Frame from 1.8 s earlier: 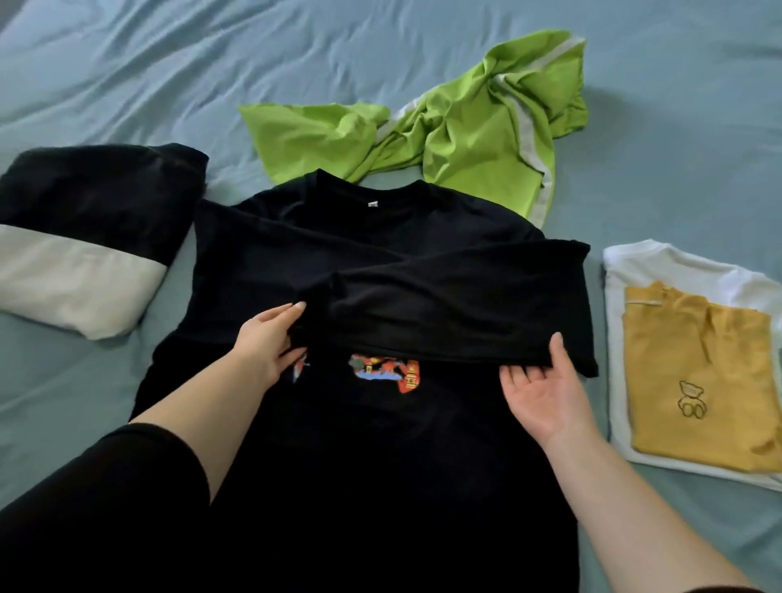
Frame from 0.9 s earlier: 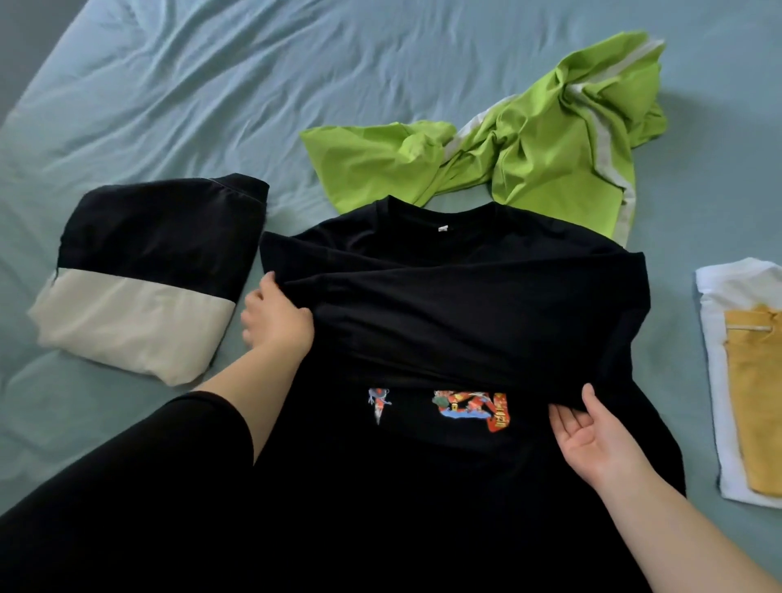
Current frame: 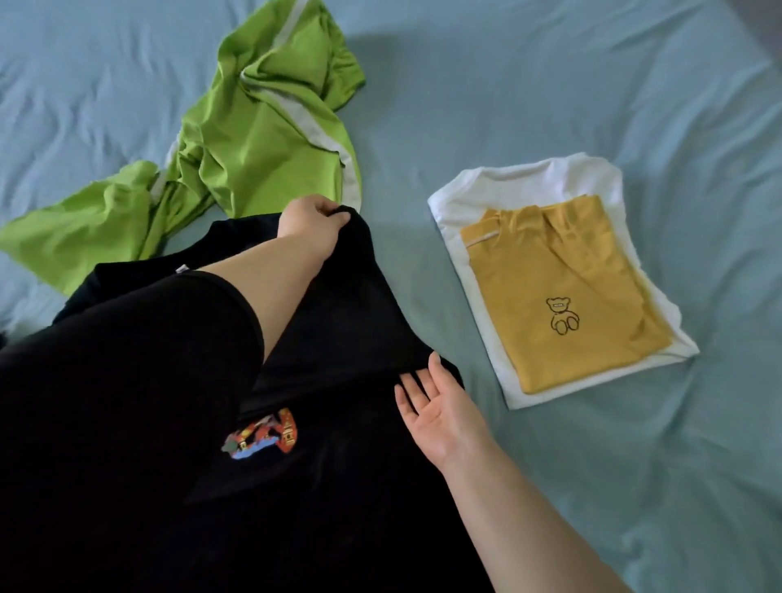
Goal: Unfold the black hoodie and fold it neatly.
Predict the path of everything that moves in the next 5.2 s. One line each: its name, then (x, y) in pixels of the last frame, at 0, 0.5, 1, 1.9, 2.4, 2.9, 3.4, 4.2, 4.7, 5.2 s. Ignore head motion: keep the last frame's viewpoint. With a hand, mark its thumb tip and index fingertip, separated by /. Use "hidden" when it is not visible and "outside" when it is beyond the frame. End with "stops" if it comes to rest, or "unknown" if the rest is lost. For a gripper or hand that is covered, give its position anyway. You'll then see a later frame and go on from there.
black sweatshirt with colorful print: (281, 428) (265, 443) (265, 443) (265, 443) (265, 443) (265, 443) (253, 460) (245, 479) (231, 510) (193, 490)
left hand: (347, 213)/(340, 211) (313, 339)/(268, 297) (233, 437)/(182, 396) outside outside outside outside outside outside outside
right hand: (427, 356)/(417, 354) (289, 323)/(292, 284) (366, 313)/(378, 269) outside/(288, 579) outside outside outside outside outside outside

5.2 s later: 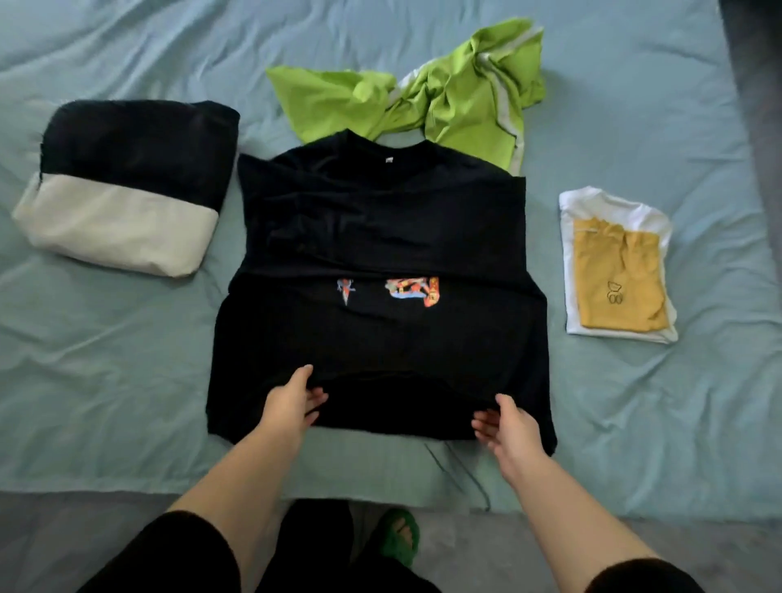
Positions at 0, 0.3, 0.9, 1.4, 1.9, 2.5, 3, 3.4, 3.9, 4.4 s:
black sweatshirt with colorful print: (382, 293) (388, 269) (396, 238) (394, 225) (394, 225) (394, 225) (394, 225) (420, 253) (447, 340) (434, 345)
left hand: (309, 366)/(312, 376) (323, 272)/(320, 296) (318, 143)/(330, 157) (385, 203)/(381, 167) (393, 218)/(389, 187) (370, 290)/(349, 236) (398, 303)/(435, 264) (422, 337)/(453, 303) (496, 423)/(492, 366) (421, 322)/(402, 278)
right hand: (497, 398)/(486, 406) (491, 303)/(486, 319) (483, 172)/(485, 178) (410, 199)/(410, 174) (403, 211)/(405, 187) (459, 287)/(471, 254) (528, 283)/(518, 283) (543, 316)/(532, 315) (574, 410)/(554, 407) (567, 408)/(553, 405)

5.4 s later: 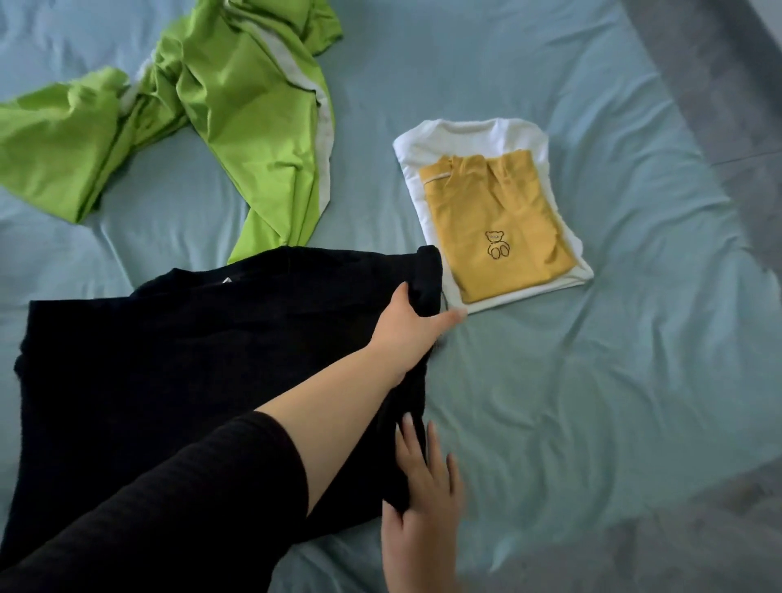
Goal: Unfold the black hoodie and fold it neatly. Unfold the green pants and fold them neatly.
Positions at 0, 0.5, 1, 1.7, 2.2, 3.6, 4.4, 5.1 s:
black sweatshirt with colorful print: (226, 385) (204, 403) (150, 416) (151, 422) (151, 422) (487, 222) stops
lime green pants with white stripes: (220, 104) (220, 104) (220, 104) (220, 104) (220, 104) (220, 104) (220, 104) (207, 195)
left hand: (464, 306)/(408, 282) (326, 303)/(328, 293) (45, 343)/(70, 343) (113, 347)/(118, 305) (107, 506)/(79, 417) (439, 206)/(400, 204) (267, 337)/(177, 290) (158, 358)/(173, 348)
right hand: (382, 486)/(385, 421) (260, 516)/(265, 452) outside/(6, 549) (179, 313)/(198, 272) (198, 487)/(222, 413) (555, 205)/(596, 192) (304, 273)/(317, 218) (152, 418)/(168, 418)

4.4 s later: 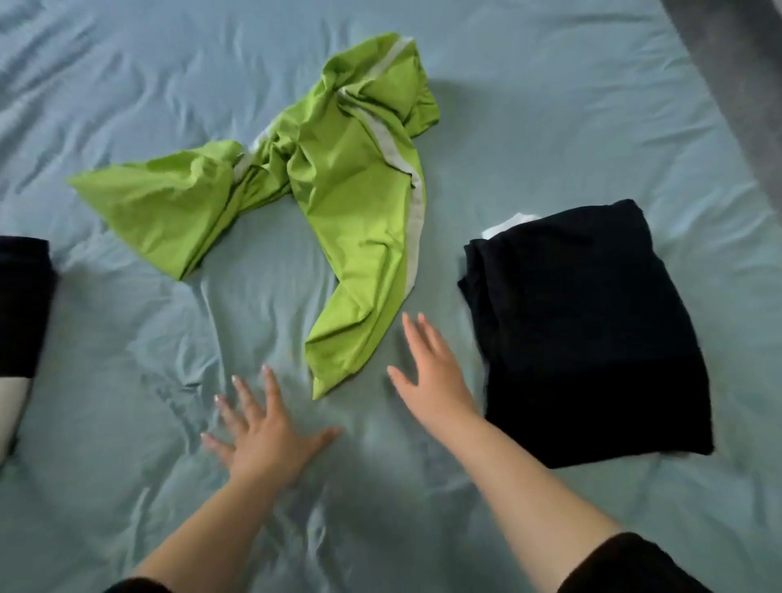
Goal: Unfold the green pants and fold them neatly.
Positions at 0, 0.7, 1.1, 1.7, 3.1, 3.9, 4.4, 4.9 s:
lime green pants with white stripes: (330, 183) (310, 273) (282, 400) (267, 578) (361, 579) (360, 339) (311, 385) (304, 416)
left hand: (343, 422)/(264, 363) (246, 442)/(256, 426) outside outside (222, 521)/(239, 506) (210, 334)/(165, 324) outside (184, 534)/(177, 510)
right hand: (389, 364)/(407, 309) (237, 511)/(247, 506) (364, 529)/(368, 503) outside (460, 492)/(451, 492) (322, 277)/(351, 250) (293, 503)/(290, 487) outside

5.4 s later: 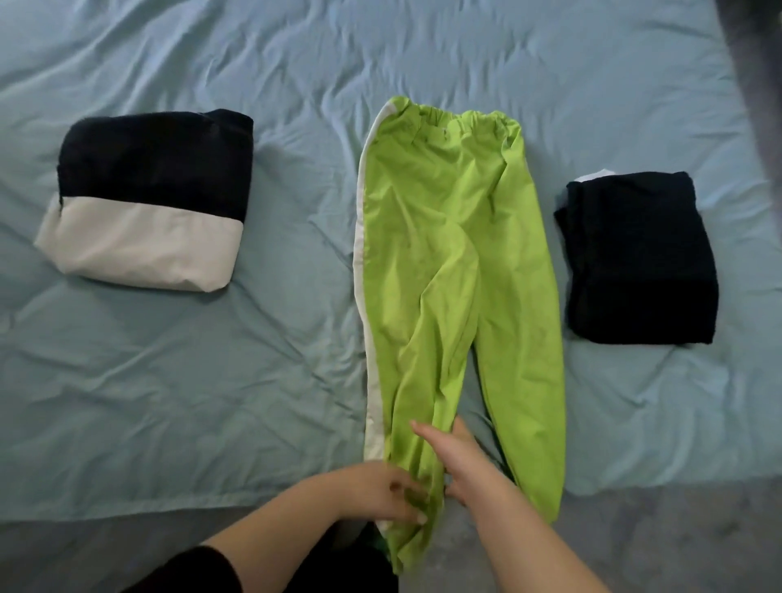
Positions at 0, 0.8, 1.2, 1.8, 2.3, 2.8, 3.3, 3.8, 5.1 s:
lime green pants with white stripes: (458, 287) (443, 307) (443, 319) (450, 337) (470, 333) (460, 332) (456, 323) (456, 323) (450, 311)
left hand: (422, 518)/(424, 491) (338, 472)/(343, 477) (339, 501)/(329, 491) (528, 466)/(523, 462) (531, 468)/(533, 459) (545, 503)/(540, 498) (550, 444)/(539, 392) (499, 450)/(512, 406) (366, 179)/(363, 196)
right hand: (408, 421)/(420, 413) (411, 485)/(413, 485) (471, 500)/(473, 495) (520, 520)/(508, 508) (605, 442)/(603, 451) (618, 501)/(634, 519) (564, 450)/(580, 420) (502, 442)/(519, 409) (307, 318)/(334, 289)

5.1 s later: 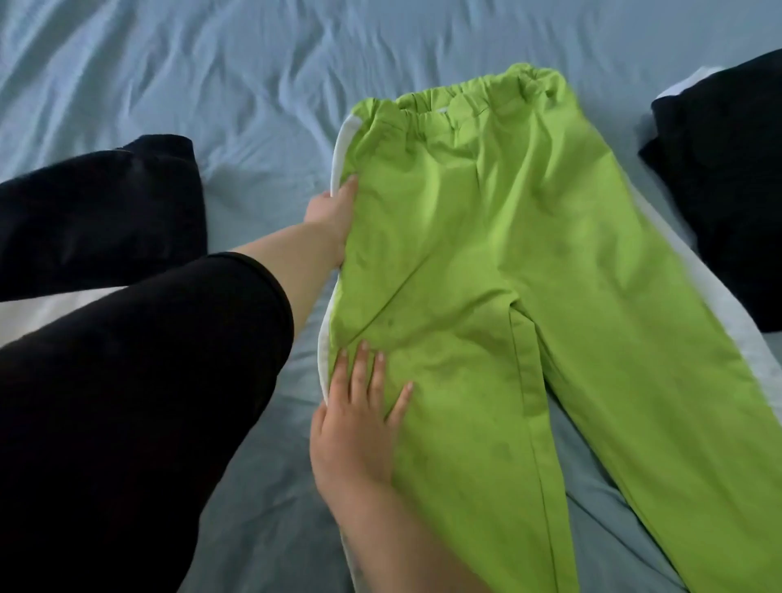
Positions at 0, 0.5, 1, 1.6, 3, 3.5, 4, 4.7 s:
lime green pants with white stripes: (519, 330) (480, 326) (480, 328) (570, 319) (568, 318) (525, 283) (513, 275) (541, 271)
left hand: (357, 177)/(360, 201) (257, 170)/(277, 189) (283, 201)/(298, 212) (539, 113)/(501, 84) (519, 219)/(469, 237) (415, 113)/(403, 114) (525, 302)/(482, 311) (672, 470)/(639, 446)
right hand: (321, 394)/(348, 342) (269, 384)/(279, 347) (288, 366)/(290, 365) (677, 269)/(637, 290) (617, 215)/(624, 211) (559, 131)/(563, 143) (624, 341)/(643, 299) (765, 413)/(731, 407)

